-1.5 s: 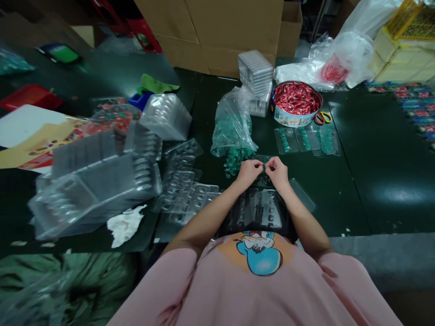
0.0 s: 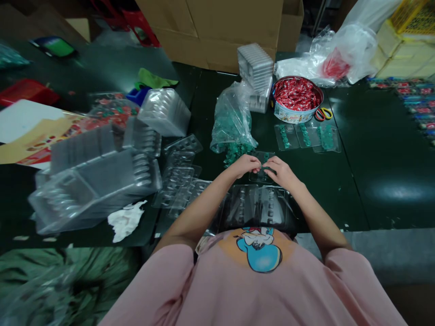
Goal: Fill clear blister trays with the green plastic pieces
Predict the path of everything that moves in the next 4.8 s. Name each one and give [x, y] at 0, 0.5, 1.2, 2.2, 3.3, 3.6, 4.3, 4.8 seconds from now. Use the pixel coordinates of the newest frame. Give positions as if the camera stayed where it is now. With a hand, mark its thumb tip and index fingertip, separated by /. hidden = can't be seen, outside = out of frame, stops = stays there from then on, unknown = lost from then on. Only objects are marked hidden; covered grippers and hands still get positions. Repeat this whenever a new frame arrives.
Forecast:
green plastic piece: hidden hidden hidden hidden hidden [250, 161] [261, 166] [261, 167]
left hand: [259, 167]/[261, 169] [266, 168]/[266, 170] [265, 160]/[263, 161] [259, 170]/[263, 169] [237, 164]/[239, 163] [249, 161]/[248, 162] [262, 168]/[258, 168] [261, 169]/[259, 162]
right hand: [266, 170]/[261, 168] [268, 168]/[268, 169] [270, 162]/[271, 165] [269, 170]/[266, 171] [264, 174]/[262, 171] [262, 166]/[259, 161] [263, 167]/[263, 169] [264, 169]/[265, 171]

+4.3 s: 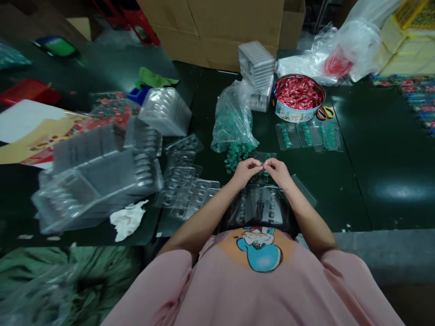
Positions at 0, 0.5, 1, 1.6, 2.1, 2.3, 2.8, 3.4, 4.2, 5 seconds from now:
clear blister tray: [264, 168] [264, 168] [264, 168] [264, 168] [264, 168] [264, 168] [263, 165] [297, 137] stops
clear blister tray: [303, 192] [303, 192] [303, 192] [303, 192] [303, 192] [303, 192] [303, 192] [303, 192] [299, 193] [269, 174]
green plastic piece: [262, 166] [262, 166] [267, 163] [267, 178] [267, 177] [267, 177] hidden hidden hidden hidden
left hand: [264, 168]/[260, 167] [262, 169]/[260, 162] [264, 164]/[262, 156] [261, 179]/[265, 177] [260, 178]/[266, 178] [264, 181]/[266, 180] [261, 180]/[265, 178] [262, 171]/[264, 168] [234, 174]/[236, 170] [242, 166]/[242, 163]
right hand: [264, 166]/[264, 168] [265, 168]/[266, 170] [271, 164]/[274, 165] [273, 179]/[268, 179] [272, 180]/[269, 180] [270, 181]/[268, 181] [278, 168]/[274, 163] [308, 138]/[304, 131] [297, 180]/[295, 178] [266, 155]/[263, 152]

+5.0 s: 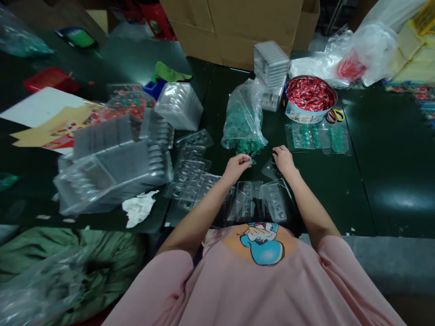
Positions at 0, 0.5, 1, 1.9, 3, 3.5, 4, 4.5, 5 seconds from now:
clear blister tray: [277, 173] [283, 175] [283, 175] [283, 175] [283, 175] [274, 171] [277, 171] [277, 161] [279, 162]
green plastic piece: [253, 161] [267, 161] [266, 163] [263, 163] [245, 158] hidden hidden hidden hidden
left hand: [251, 163]/[250, 160] [269, 161]/[265, 161] [268, 161]/[264, 162] [264, 160]/[262, 161] [243, 152]/[241, 151] unknown
right hand: [274, 154]/[271, 151] [268, 163]/[268, 160] [270, 160]/[266, 161] [266, 158]/[263, 161] [252, 163]/[247, 157] [275, 160]/[271, 157] [281, 174]/[279, 170] [275, 163]/[276, 160] [271, 160]/[269, 157]

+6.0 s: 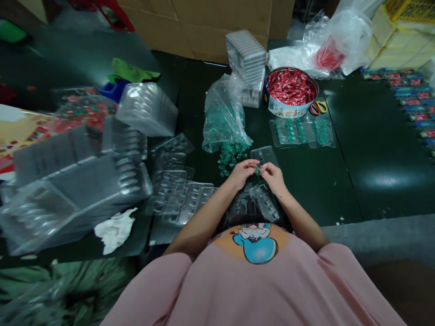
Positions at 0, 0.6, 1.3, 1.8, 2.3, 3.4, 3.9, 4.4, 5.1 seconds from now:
green plastic piece: [258, 170] [262, 149] [260, 150] [260, 151] [258, 151] [263, 152] stops
left hand: [256, 172]/[259, 164] [259, 148]/[260, 144] [255, 151]/[261, 150] [255, 151]/[259, 146] [256, 154]/[259, 152] [262, 156]/[262, 149] [260, 157]/[263, 155] [261, 159]/[264, 156] [240, 158]/[242, 156]
right hand: [260, 170]/[262, 173] [265, 148]/[266, 147] [264, 149]/[261, 149] [265, 151]/[260, 150] [260, 153]/[257, 151] [265, 153]/[264, 153] [271, 155]/[270, 155] [269, 157]/[266, 156] [263, 157]/[261, 155]

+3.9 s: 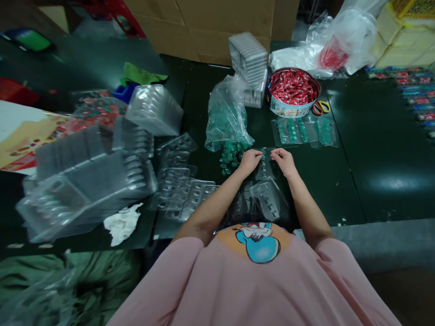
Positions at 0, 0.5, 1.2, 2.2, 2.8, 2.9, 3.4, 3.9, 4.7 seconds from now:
left hand: [261, 156]/[264, 154] [262, 158]/[265, 155] [241, 157]/[243, 155] [261, 161]/[259, 158] [263, 155]/[262, 149] [264, 154]/[264, 148] [258, 160]/[264, 159] [261, 162]/[266, 159] [260, 164]/[266, 158]
right hand: [272, 154]/[271, 154] [269, 156]/[267, 155] [264, 156]/[262, 154] [259, 161]/[262, 162] [266, 156]/[270, 157] [267, 155]/[271, 155] [268, 163]/[265, 162] [270, 163]/[264, 160] [266, 164]/[263, 161]

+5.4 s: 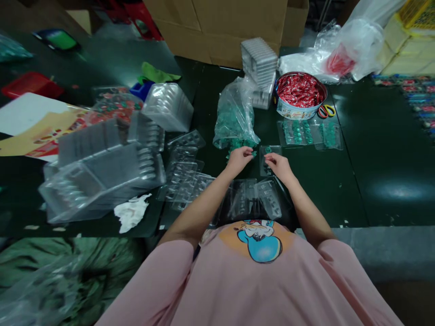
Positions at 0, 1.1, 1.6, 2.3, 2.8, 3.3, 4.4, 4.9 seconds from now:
green plastic piece: [254, 154] [269, 157] [271, 156] [271, 163] [271, 163] [269, 163] hidden hidden
left hand: [252, 158]/[254, 154] [270, 156]/[268, 154] [269, 158]/[270, 153] [271, 168]/[273, 165] [271, 169]/[274, 168] [263, 160]/[266, 156] [272, 163]/[268, 161] [269, 162]/[267, 160]
right hand: [266, 161]/[263, 158] [269, 158]/[272, 160] [275, 154]/[276, 157] [279, 157]/[280, 159] [277, 159]/[277, 161] [278, 160]/[277, 161] [273, 159]/[271, 162] [272, 162]/[272, 163]

